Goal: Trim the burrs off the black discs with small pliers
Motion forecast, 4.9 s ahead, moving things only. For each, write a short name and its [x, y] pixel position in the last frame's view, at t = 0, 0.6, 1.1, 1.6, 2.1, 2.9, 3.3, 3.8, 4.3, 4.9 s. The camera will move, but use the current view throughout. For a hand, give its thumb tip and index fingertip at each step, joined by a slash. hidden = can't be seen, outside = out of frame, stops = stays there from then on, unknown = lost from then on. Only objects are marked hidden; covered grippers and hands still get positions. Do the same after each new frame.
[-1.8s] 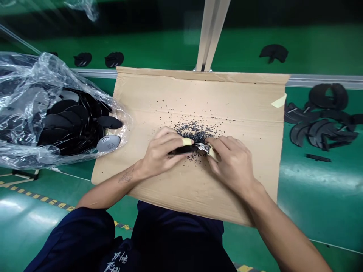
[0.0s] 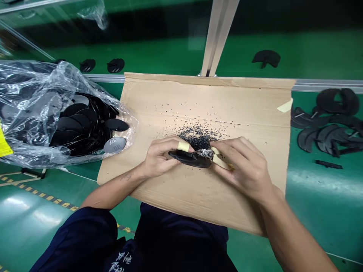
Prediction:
small pliers with yellow handles: [212, 156] [208, 161] [207, 163] [216, 144] [215, 147] [210, 151] [266, 153] [227, 143] [231, 151] [220, 154]
black plastic disc: [190, 159] [189, 163] [189, 165] [187, 145] [181, 47] [165, 66] stops
black notched plastic disc: [266, 57] [266, 57] [266, 57] [266, 57] [266, 57] [268, 59] [236, 140] [200, 150] [207, 160] [198, 161]
flat black plastic disc: [116, 125] [116, 125] [116, 125] [116, 125] [116, 125] [116, 125] [116, 125] [115, 123] [205, 160] [197, 161]
left hand: [189, 155]/[193, 152] [191, 161]/[194, 157] [191, 163]/[194, 159] [191, 150]/[188, 146] [182, 50]/[183, 45] [262, 67]/[265, 67] [234, 132]/[228, 136] [113, 121]/[116, 122] [210, 159]/[212, 146] [200, 152]/[210, 142]
right hand: [212, 156]/[209, 144] [207, 164]/[203, 149] [208, 165]/[203, 155] [216, 148]/[215, 136] [217, 150]/[216, 138] [212, 155]/[213, 145] [236, 147]/[257, 139] [206, 145]/[215, 145] [211, 154]/[211, 145] [201, 155]/[207, 153]

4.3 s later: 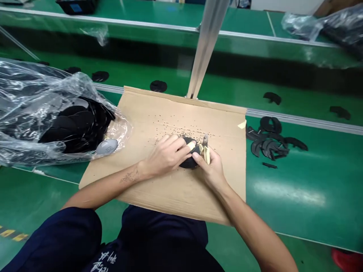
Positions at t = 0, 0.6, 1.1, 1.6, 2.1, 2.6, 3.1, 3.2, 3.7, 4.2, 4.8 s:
small pliers with yellow handles: [206, 150] [199, 153] [200, 153] [199, 160] [198, 164] [199, 163] [203, 162] [203, 162] [199, 163] [197, 153] [196, 156]
black notched plastic disc: [190, 156] [183, 158] [187, 157] [183, 156] [183, 157] [181, 157] [180, 157] [180, 159] [179, 159] [176, 149] [177, 152]
flat black plastic disc: [189, 153] [183, 154] [187, 153] [182, 153] [182, 154] [181, 154] [180, 154] [180, 155] [179, 156] [177, 147] [178, 150]
left hand: [192, 156]/[194, 146] [185, 151]/[193, 143] [187, 153]/[192, 142] [186, 155]/[190, 145] [186, 160]/[190, 149] [187, 162]/[190, 150] [184, 163]/[189, 154] [177, 149]/[188, 155] [185, 154]/[185, 157] [186, 154]/[187, 144] [185, 157]/[188, 148]
right hand: [193, 151]/[193, 147] [186, 153]/[190, 153] [187, 151]/[189, 152] [190, 156]/[191, 153] [190, 159]/[189, 157] [189, 159]/[188, 159] [190, 158]/[190, 156] [191, 159]/[191, 157] [190, 159]/[187, 157] [196, 151]/[191, 147] [198, 151]/[193, 149]

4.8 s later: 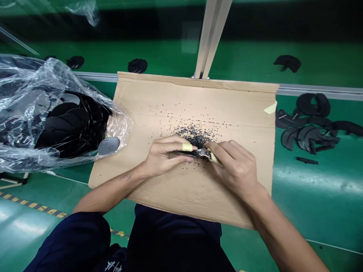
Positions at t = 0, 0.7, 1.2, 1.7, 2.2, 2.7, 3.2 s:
small pliers with yellow handles: [209, 155] [214, 146] [209, 166] [211, 152] [211, 154] [215, 151] [214, 146]
black notched plastic disc: [185, 153] [183, 143] [192, 151] [192, 152] [194, 155] [195, 158] [193, 149]
flat black plastic disc: [185, 153] [183, 144] [192, 152] [192, 153] [194, 156] [195, 159] [193, 150]
left hand: [195, 159]/[198, 147] [191, 145]/[189, 137] [181, 143]/[193, 143] [185, 149]/[196, 144] [189, 152]/[198, 148] [191, 156]/[199, 150] [190, 152]/[199, 142]
right hand: [211, 149]/[205, 146] [211, 146]/[207, 140] [204, 158]/[202, 156] [212, 147]/[206, 145] [214, 145]/[208, 144] [220, 145]/[211, 144] [220, 142]/[212, 138]

